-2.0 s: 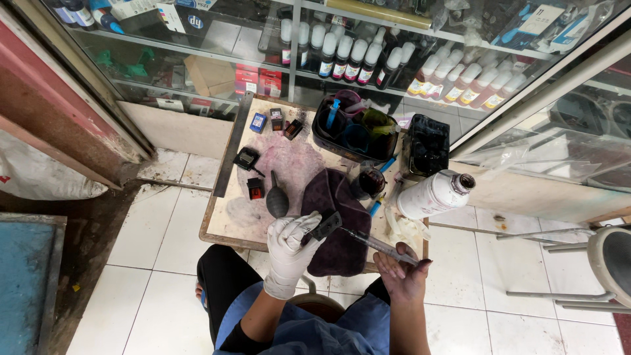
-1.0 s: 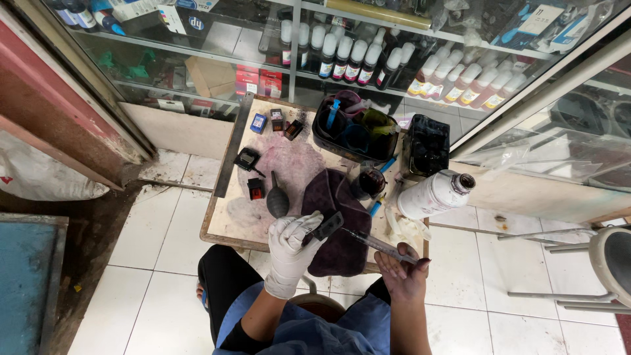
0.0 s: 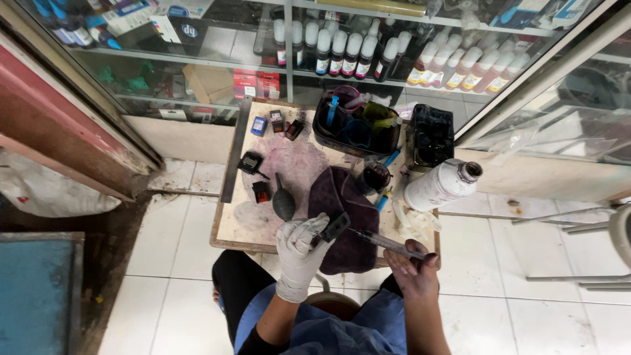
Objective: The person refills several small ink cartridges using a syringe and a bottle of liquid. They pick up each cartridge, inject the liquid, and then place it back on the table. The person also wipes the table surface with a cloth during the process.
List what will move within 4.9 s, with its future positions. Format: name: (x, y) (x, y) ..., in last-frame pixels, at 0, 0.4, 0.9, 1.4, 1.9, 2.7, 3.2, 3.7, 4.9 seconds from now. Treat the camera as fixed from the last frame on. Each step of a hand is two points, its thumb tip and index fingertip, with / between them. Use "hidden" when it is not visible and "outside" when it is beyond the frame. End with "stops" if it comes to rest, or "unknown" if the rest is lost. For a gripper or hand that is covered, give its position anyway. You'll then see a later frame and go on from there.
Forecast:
black ink cartridge: (335, 227) (337, 226) (338, 225) (337, 224) (335, 226) (325, 211) (335, 207) hidden hidden
clear syringe with needle: (388, 244) (386, 244) (386, 244) (388, 244) (386, 243) (421, 192) (398, 178) (395, 165) (387, 168)
left hand: (333, 232)/(328, 229) (337, 233)/(331, 227) (336, 232)/(331, 227) (337, 231)/(332, 227) (335, 232)/(330, 227) (332, 218)/(324, 206) (349, 217)/(339, 192) (401, 180)/(396, 166) (394, 183)/(393, 167)
right hand: (437, 262)/(408, 257) (437, 262)/(407, 256) (432, 262)/(407, 258) (430, 259)/(407, 255) (432, 261)/(409, 256) (432, 204)/(431, 198) (408, 177)/(404, 174) (388, 164)/(389, 162) (383, 168)/(394, 181)

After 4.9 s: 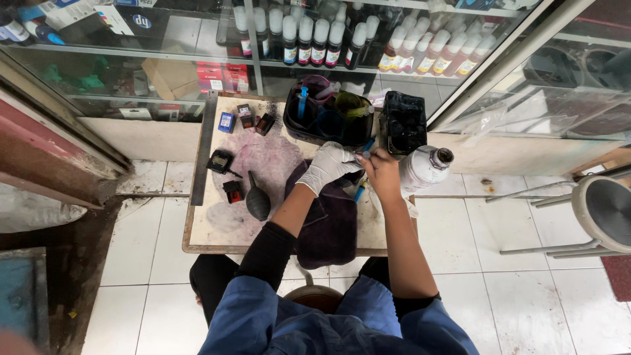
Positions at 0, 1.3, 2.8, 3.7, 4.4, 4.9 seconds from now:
black ink cartridge: hidden (306, 206) (309, 196) (308, 189) stops
clear syringe with needle: (361, 159) (375, 179) (379, 225) (373, 218) stops
left hand: (369, 173)/(368, 156) (314, 225)/(303, 195) (315, 202)/(307, 193) (305, 194)/(300, 186) stops
right hand: (356, 159)/(369, 171) (372, 182)/(375, 178) (435, 255)/(395, 231) (420, 242)/(385, 226) stops

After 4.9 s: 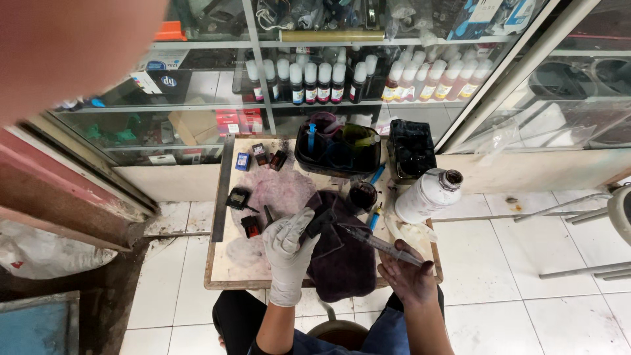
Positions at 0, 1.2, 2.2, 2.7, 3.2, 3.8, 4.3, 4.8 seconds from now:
clear syringe with needle: (385, 247) (380, 244) (375, 242) (392, 210) (383, 190) (369, 187) stops
left hand: (316, 228)/(311, 221) (322, 232)/(315, 220) (319, 231)/(311, 220) (333, 238)/(319, 223) (331, 243)/(322, 221) (383, 200)/(377, 182) stops
right hand: (432, 270)/(398, 257) (424, 266)/(397, 254) (417, 261)/(399, 254) (401, 221)/(403, 213) (384, 190)/(384, 186) (367, 185)/(367, 181) (366, 187)/(368, 191) (370, 183)/(382, 205)

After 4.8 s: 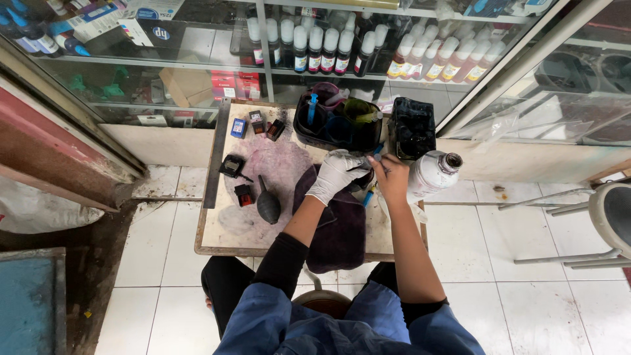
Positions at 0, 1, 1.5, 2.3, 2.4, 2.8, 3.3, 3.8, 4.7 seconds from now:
clear syringe with needle: (367, 165) (368, 164) (370, 165) (383, 199) (379, 201) (382, 205) (391, 216) (376, 228) (373, 225)
left hand: (378, 175)/(379, 159) (376, 178)/(376, 160) (377, 177)/(375, 160) (324, 215)/(317, 192) (324, 215)/(318, 196) (322, 212)/(317, 197) stops
right hand: (371, 157)/(381, 179) (375, 155)/(385, 179) (366, 165)/(374, 172) (376, 202)/(378, 194) (375, 210)/(378, 196) (391, 227)/(384, 205) (431, 246)/(394, 216) (425, 258)/(387, 231) (421, 251)/(384, 229)

